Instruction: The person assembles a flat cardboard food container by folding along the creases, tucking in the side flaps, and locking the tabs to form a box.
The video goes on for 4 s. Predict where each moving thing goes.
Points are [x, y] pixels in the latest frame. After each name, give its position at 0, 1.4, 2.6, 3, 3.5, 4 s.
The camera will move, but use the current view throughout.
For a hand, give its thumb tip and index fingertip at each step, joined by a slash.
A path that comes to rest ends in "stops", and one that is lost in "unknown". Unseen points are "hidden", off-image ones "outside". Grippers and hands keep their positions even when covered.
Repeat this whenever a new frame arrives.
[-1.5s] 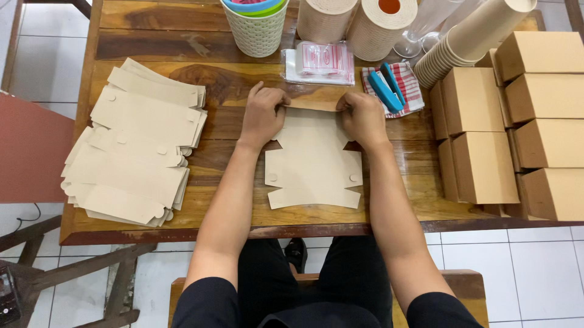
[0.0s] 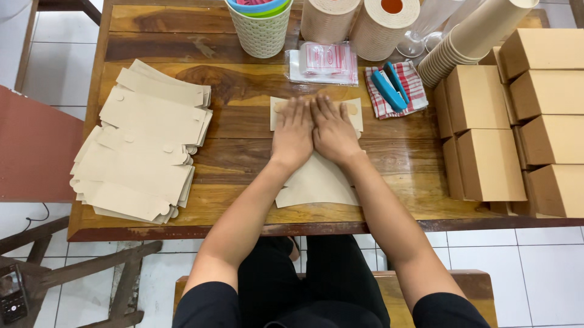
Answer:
die-cut kraft cardboard box blank: [317, 153] [323, 151] [314, 142] [315, 140] [313, 138] [311, 137]
left hand: [311, 127]/[306, 105] [328, 154]/[327, 145] [252, 111]/[262, 89] [314, 133]/[310, 108] [308, 127]/[306, 105] [306, 128]/[307, 105]
right hand: [318, 128]/[312, 102] [336, 98]/[332, 93] [331, 144]/[329, 139] [323, 129]/[316, 112] [312, 128]/[312, 106] [307, 129]/[310, 104]

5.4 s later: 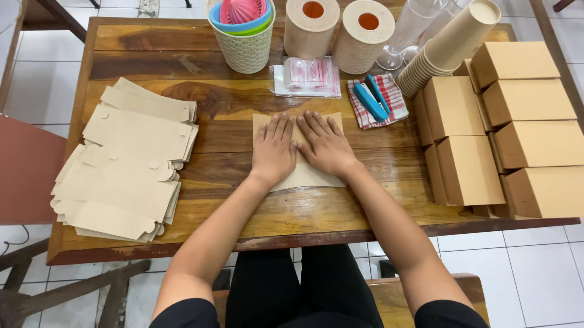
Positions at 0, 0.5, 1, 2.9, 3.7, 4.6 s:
left hand: [295, 143]/[291, 120] [293, 148]/[261, 116] [293, 145]/[281, 108] [331, 199]/[326, 172] [298, 153]/[295, 128] [296, 143]/[280, 121]
right hand: [298, 146]/[299, 120] [301, 157]/[314, 117] [317, 171]/[316, 120] [308, 146]/[306, 132] [308, 150]/[304, 127] [307, 147]/[321, 119]

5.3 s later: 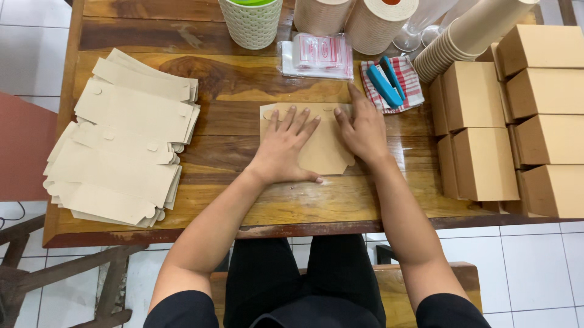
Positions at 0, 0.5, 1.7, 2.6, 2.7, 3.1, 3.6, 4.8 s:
die-cut kraft cardboard box blank: [310, 138] [319, 144] [306, 138] [300, 154] [302, 154] [310, 156] [313, 164] [315, 167]
left hand: [321, 185]/[318, 120] [321, 171]/[324, 135] [244, 92]/[280, 93] [285, 116]/[282, 103] [282, 117]/[281, 105] [277, 112]/[277, 102] [280, 114]/[286, 117] [311, 136]/[300, 114]
right hand: [338, 111]/[350, 83] [383, 87]/[389, 70] [364, 125]/[361, 106] [342, 128]/[347, 91] [342, 123]/[351, 84] [346, 110]/[353, 86] [353, 112]/[344, 112] [318, 130]/[319, 119]

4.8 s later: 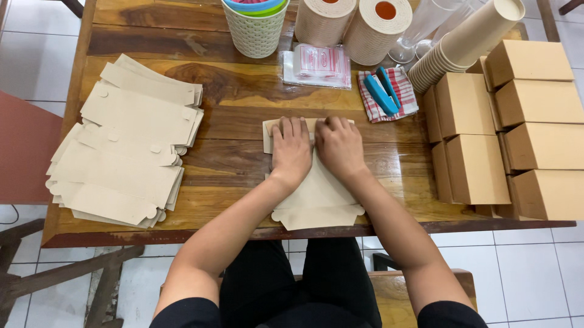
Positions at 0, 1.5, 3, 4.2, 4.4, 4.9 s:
die-cut kraft cardboard box blank: [315, 171] [311, 171] [313, 167] [309, 158] [312, 156] [308, 160]
left hand: [311, 141]/[300, 120] [301, 143]/[290, 118] [284, 118]/[277, 121] [289, 101]/[284, 103] [289, 101]/[284, 103] [291, 105]/[286, 107]
right hand: [318, 135]/[319, 125] [305, 142]/[301, 121] [342, 117]/[345, 112] [356, 104]/[355, 108] [376, 93]/[354, 99] [354, 106]/[348, 109]

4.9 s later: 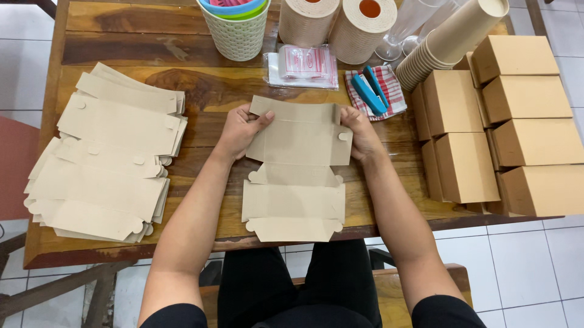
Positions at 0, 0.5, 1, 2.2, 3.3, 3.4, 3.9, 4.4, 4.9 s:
die-cut kraft cardboard box blank: [297, 167] [294, 174] [294, 173] [301, 165] [298, 183] stops
left hand: [276, 112]/[272, 114] [282, 116]/[276, 116] [283, 118]/[277, 116] [266, 108]/[273, 105] [273, 123]/[272, 119] [274, 122]/[272, 118] [274, 120]/[274, 120] stops
right hand: [341, 110]/[335, 112] [334, 123]/[337, 122] [331, 118]/[337, 125] [331, 112]/[333, 109] [322, 122]/[324, 122] stops

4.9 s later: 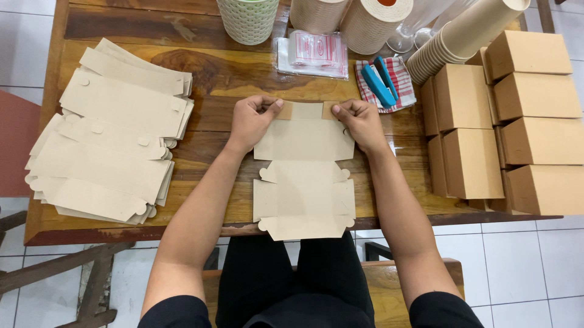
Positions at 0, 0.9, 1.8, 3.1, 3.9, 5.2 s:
die-cut kraft cardboard box blank: [304, 168] [308, 161] [307, 145] [303, 138] [297, 134] [305, 145]
left hand: [281, 102]/[281, 100] [296, 119]/[273, 78] [281, 104]/[278, 104] [278, 98]/[279, 93] [271, 93]/[273, 92] [281, 100]/[289, 108]
right hand: [334, 106]/[336, 109] [339, 105]/[347, 81] [353, 88]/[350, 91] [331, 109]/[339, 127] [324, 127]/[336, 139] [327, 133]/[341, 143]

